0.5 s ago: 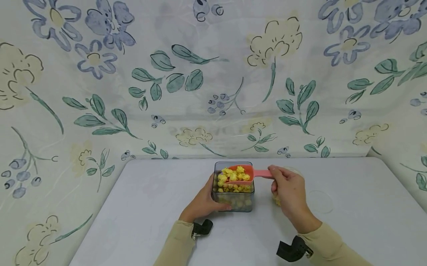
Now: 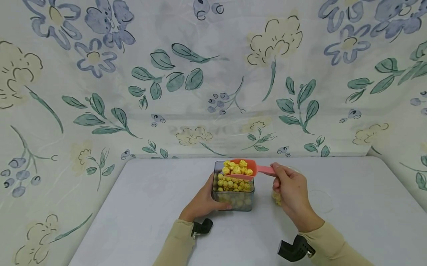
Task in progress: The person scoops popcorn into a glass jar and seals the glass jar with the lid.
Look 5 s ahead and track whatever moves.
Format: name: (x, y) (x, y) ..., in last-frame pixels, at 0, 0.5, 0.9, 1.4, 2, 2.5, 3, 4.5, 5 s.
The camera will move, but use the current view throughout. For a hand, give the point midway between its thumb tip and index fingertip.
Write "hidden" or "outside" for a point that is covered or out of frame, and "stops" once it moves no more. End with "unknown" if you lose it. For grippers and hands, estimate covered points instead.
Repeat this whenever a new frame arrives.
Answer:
pink plastic scoop: (250, 169) (253, 168) (259, 168) (268, 169) (281, 170) (291, 171) (303, 171) (318, 176) (320, 176)
right hand: (261, 163) (263, 162) (270, 162) (279, 162) (291, 164) (303, 164) (314, 166) (333, 168) (334, 168)

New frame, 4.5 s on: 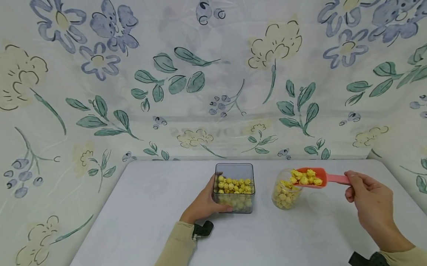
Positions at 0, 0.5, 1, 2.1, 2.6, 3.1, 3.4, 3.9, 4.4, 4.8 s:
pink plastic scoop: (319, 178) (321, 178) (321, 177) (314, 170) (296, 168) (280, 168) (271, 167) (257, 170) (249, 172) (243, 173)
right hand: (333, 170) (335, 170) (335, 168) (330, 161) (310, 160) (293, 158) (283, 156) (266, 159) (254, 160) (244, 161)

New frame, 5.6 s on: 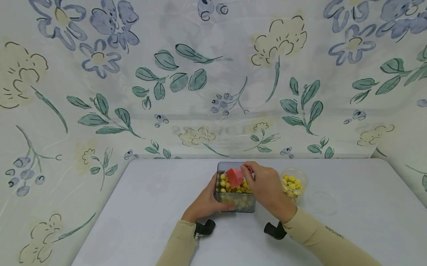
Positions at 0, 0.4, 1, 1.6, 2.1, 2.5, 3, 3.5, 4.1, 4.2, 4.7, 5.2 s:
right hand: (231, 167) (227, 169) (227, 175) (233, 170) (236, 168) (240, 167) (242, 166) (242, 168) (242, 170) (242, 169) (244, 168) (249, 165)

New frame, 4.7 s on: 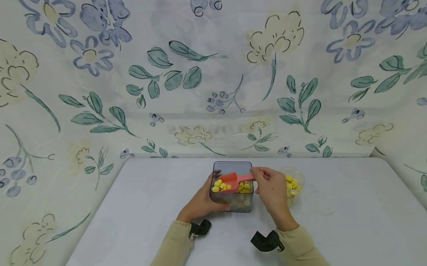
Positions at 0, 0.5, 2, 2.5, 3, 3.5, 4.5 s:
pink plastic scoop: (234, 181) (237, 178) (241, 179) (242, 175) (244, 174) (247, 171) (261, 171)
right hand: (240, 168) (245, 165) (250, 168) (253, 169) (255, 169) (259, 168) (273, 165)

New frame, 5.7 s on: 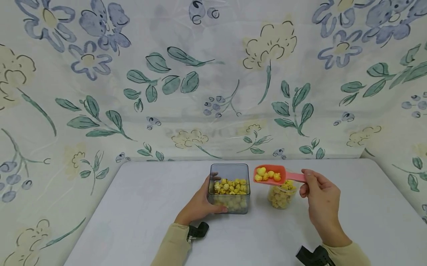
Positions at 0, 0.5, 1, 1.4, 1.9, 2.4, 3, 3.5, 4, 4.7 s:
pink plastic scoop: (279, 175) (291, 176) (300, 177) (304, 177) (306, 178) (307, 178) (307, 178) (307, 177) (308, 177) (313, 175)
right hand: (292, 169) (304, 170) (312, 170) (318, 171) (320, 171) (321, 169) (321, 168) (322, 167) (320, 166) (325, 167)

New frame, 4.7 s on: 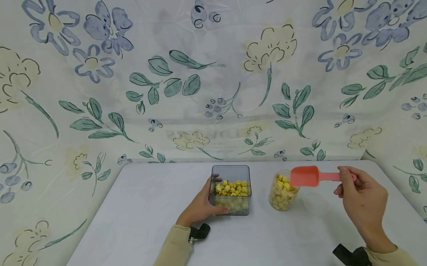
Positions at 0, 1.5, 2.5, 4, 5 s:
pink plastic scoop: (314, 177) (279, 171) (247, 178) (230, 187) (233, 188)
right hand: (326, 168) (293, 162) (258, 168) (223, 179) (233, 181)

